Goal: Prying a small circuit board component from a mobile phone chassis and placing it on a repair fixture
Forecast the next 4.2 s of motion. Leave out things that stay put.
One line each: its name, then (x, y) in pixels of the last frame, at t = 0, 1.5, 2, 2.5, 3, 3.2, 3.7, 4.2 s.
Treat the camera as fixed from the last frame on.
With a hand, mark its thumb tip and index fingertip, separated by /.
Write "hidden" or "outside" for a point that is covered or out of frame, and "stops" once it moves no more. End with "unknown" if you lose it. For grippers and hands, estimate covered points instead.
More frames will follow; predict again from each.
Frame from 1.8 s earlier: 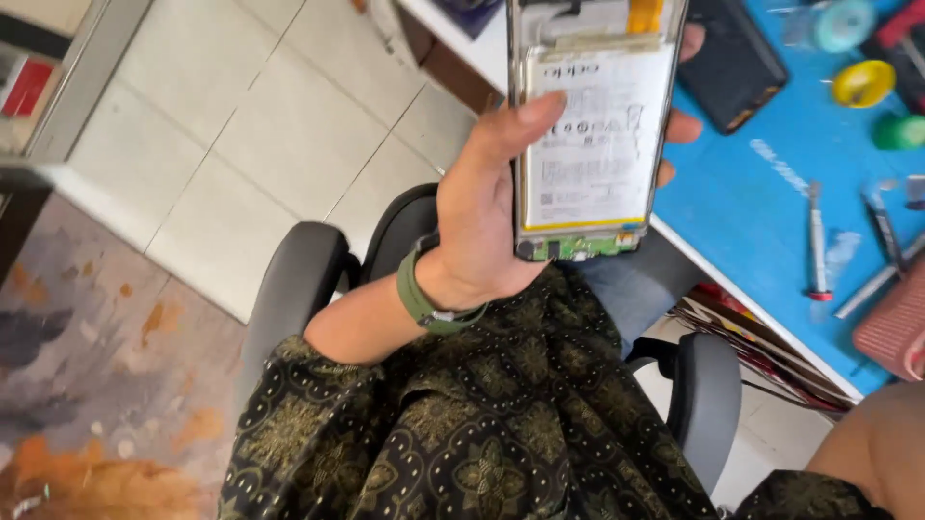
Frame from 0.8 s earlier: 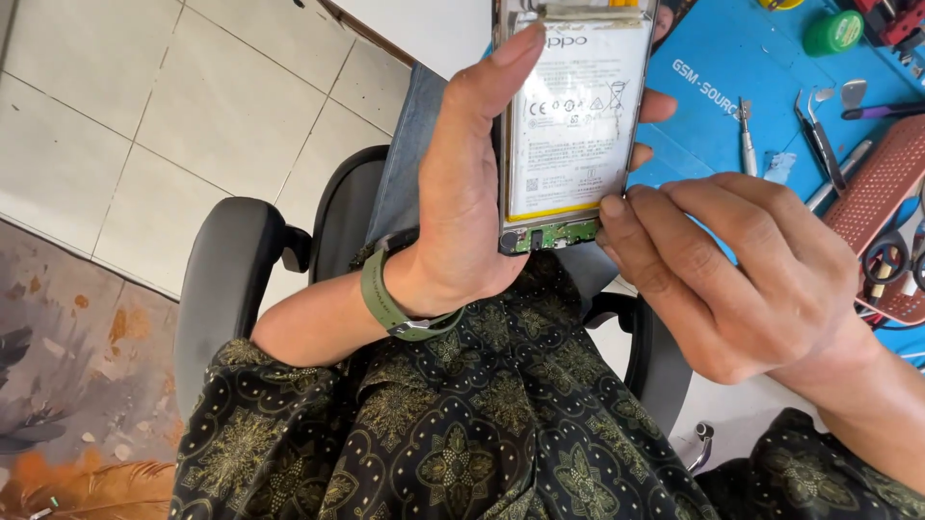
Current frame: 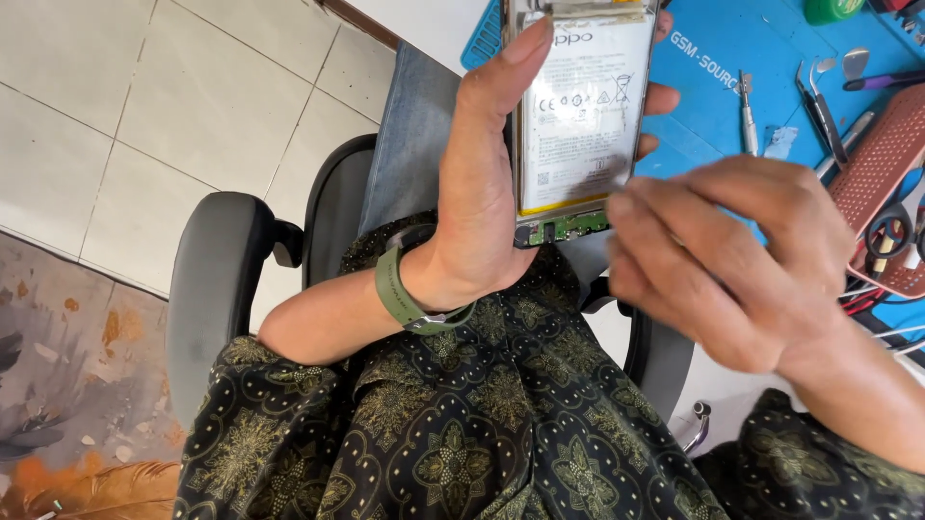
opened phone chassis with white battery: (582, 90) (581, 97) (601, 94) (674, 142) (680, 156) (687, 129) (677, 142) (687, 134)
small green circuit board: (565, 228) (605, 210) (599, 212) (626, 229) (622, 204) (637, 187) (629, 195) (631, 192)
black curved-tip tweezers: (824, 120) (824, 120) (824, 120) (760, 197) (704, 263) (651, 259) (669, 253) (658, 243)
left hand: (530, 45)/(643, 22) (521, 81)/(614, 44) (544, 71)/(626, 36) (669, 131)/(656, 112) (670, 131)/(655, 95) (649, 200)/(630, 150) (613, 179)/(623, 157) (624, 179)/(624, 162)
right hand: (599, 252)/(617, 206) (627, 248)/(663, 220) (600, 224)/(614, 201) unknown

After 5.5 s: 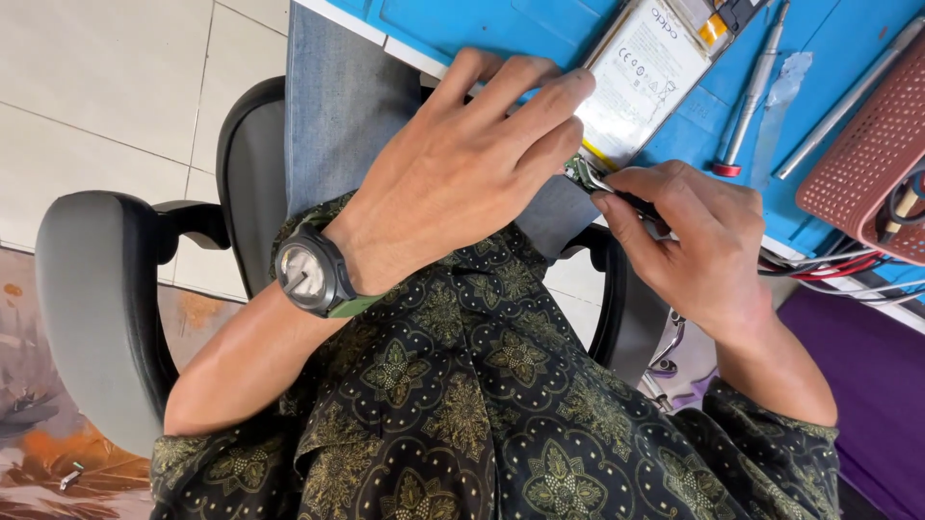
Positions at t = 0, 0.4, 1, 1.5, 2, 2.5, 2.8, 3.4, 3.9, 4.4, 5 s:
opened phone chassis with white battery: (650, 69) (668, 70) (645, 67) (649, 83) (651, 83) (655, 88) (656, 92) (640, 76) (637, 60) (649, 55) (649, 55)
small green circuit board: (584, 173) (595, 178) (586, 174) (594, 181) (586, 177) (590, 180) (593, 185) (598, 171) (593, 169) (579, 157) (399, 362)
black curved-tip tweezers: (633, 205) (650, 217) (714, 209) (625, 233) (635, 228) (636, 225) (630, 224) (638, 237) (624, 229) (670, 233) (886, 142)
left hand: (567, 123)/(552, 129) (571, 121)/(562, 133) (553, 138)/(549, 142) (581, 198)/(558, 167) (588, 182)/(571, 165) (579, 184)/(567, 174) (581, 196)/(581, 175) (589, 175)/(572, 160) (568, 166)/(564, 150) (592, 167)/(581, 130) unknown
right hand: (598, 194)/(615, 185) (609, 199)/(621, 192) (718, 228)/(725, 194) (617, 240)/(611, 214) (625, 234)/(615, 210) (621, 234)/(611, 205) (622, 232)/(602, 213) (596, 212)/(615, 199) (596, 203)/(616, 205) (637, 209)/(646, 209) outside

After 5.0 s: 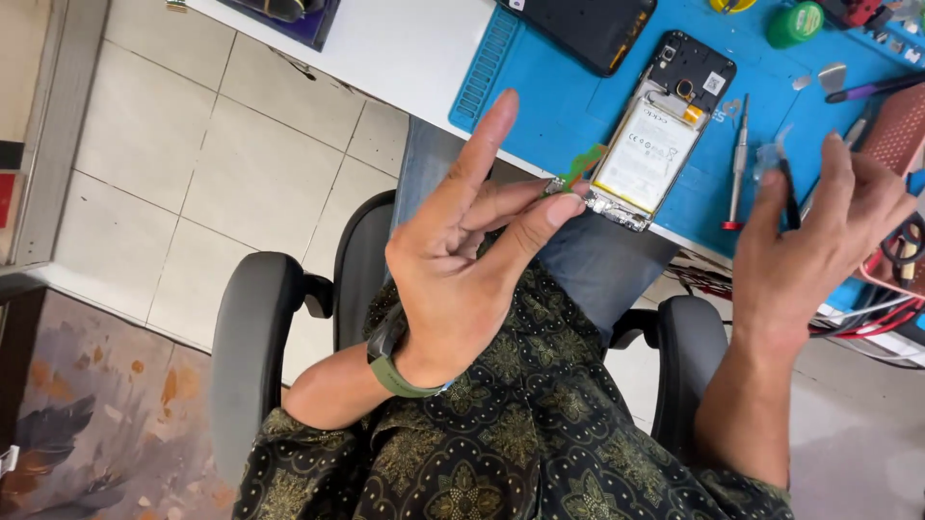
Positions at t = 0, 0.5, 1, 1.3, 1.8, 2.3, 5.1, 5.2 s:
opened phone chassis with white battery: (659, 133) (654, 127) (751, 148) (784, 99) (783, 53) (663, 83) stops
small green circuit board: (577, 169) (512, 214) (431, 163) (433, 147) (528, 140) (590, 188) (549, 121) (543, 129)
black curved-tip tweezers: (789, 191) (765, 226) stops
tarnished metal circuit board repair fixture: hidden hidden hidden hidden hidden hidden (719, 177) (690, 190)
left hand: (561, 218)/(500, 120) (530, 244)/(387, 162) (440, 197)/(363, 135) (440, 183)/(379, 112) (528, 176)/(530, 136) (567, 206)/(560, 171) (539, 128)/(536, 114) (528, 132)/(526, 118)
right hand: (787, 163)/(831, 139) (620, 139)/(731, 66) (773, 146)/(811, 115) (796, 102)/(849, 30) (749, 113)/(827, 70) (700, 181)/(761, 125) (731, 150)/(746, 124) (696, 161)/(725, 124)

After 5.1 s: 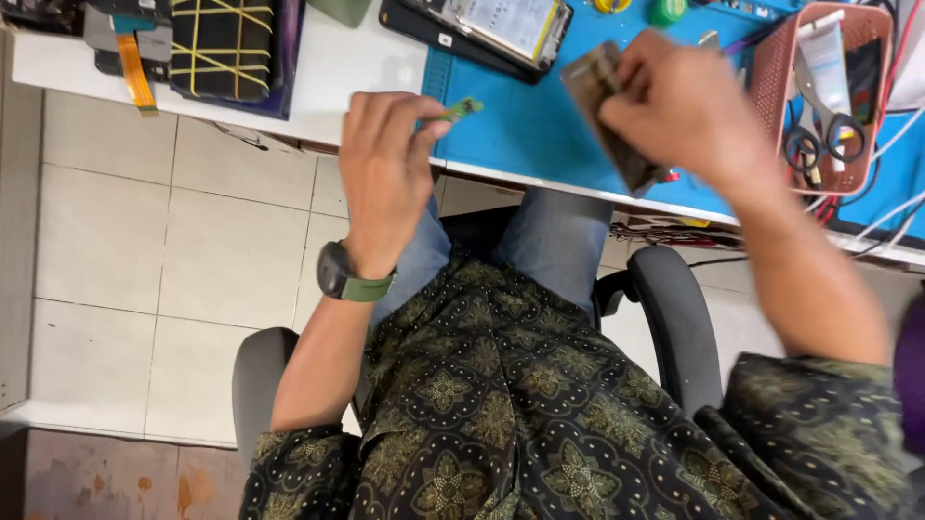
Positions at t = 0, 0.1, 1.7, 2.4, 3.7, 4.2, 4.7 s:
small green circuit board: (457, 111) (452, 118) (550, 187) (594, 192) hidden hidden (609, 179)
tarnished metal circuit board repair fixture: (613, 118) (592, 134) (581, 144) stops
left hand: (450, 119)/(444, 108) (440, 124)/(435, 112) (537, 196)/(537, 183) (584, 193)/(582, 181) unknown
right hand: (624, 98)/(629, 74) (598, 116)/(612, 79) unknown

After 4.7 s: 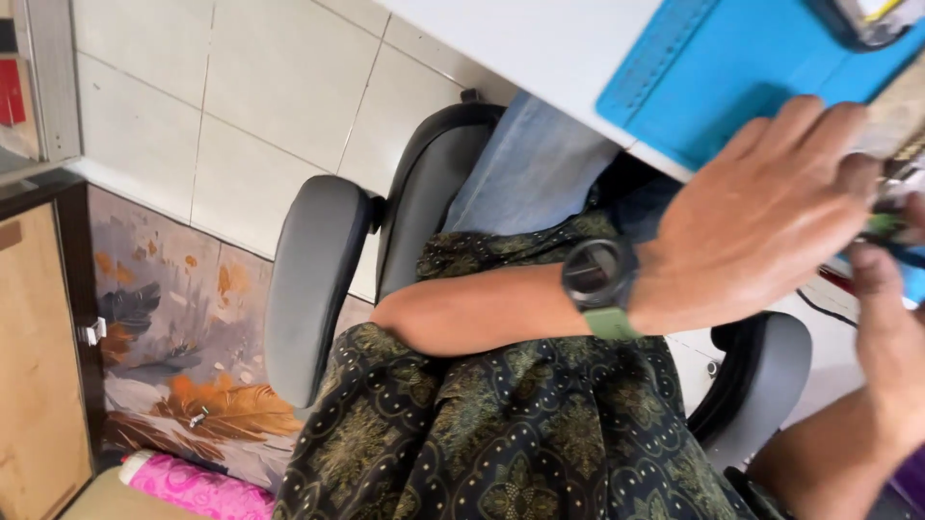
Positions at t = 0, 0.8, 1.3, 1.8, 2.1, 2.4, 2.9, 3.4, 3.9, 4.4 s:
small green circuit board: (882, 224) (868, 237) (857, 237) (856, 237) (850, 235) (854, 235) (831, 233) (833, 240) (851, 241) (806, 224)
tarnished metal circuit board repair fixture: (899, 123) (899, 123) (899, 123) (899, 123) (899, 123) (899, 123) (899, 123) (903, 181) (894, 183) (841, 162)
left hand: (838, 201)/(840, 169) (860, 219)/(843, 218) (825, 213)/(818, 216) (845, 208)/(823, 214) (846, 206)/(823, 212) (843, 202)/(823, 216) (784, 260)/(897, 156) (838, 253)/(850, 217) (839, 244)/(846, 212) (787, 232)/(821, 201)
right hand: (866, 252)/(908, 205) (874, 262)/(888, 230) (835, 251)/(890, 220) (859, 256)/(881, 221) (874, 252)/(880, 221) (876, 247)/(878, 222) (873, 245)/(866, 226) (868, 251)/(863, 229) unknown

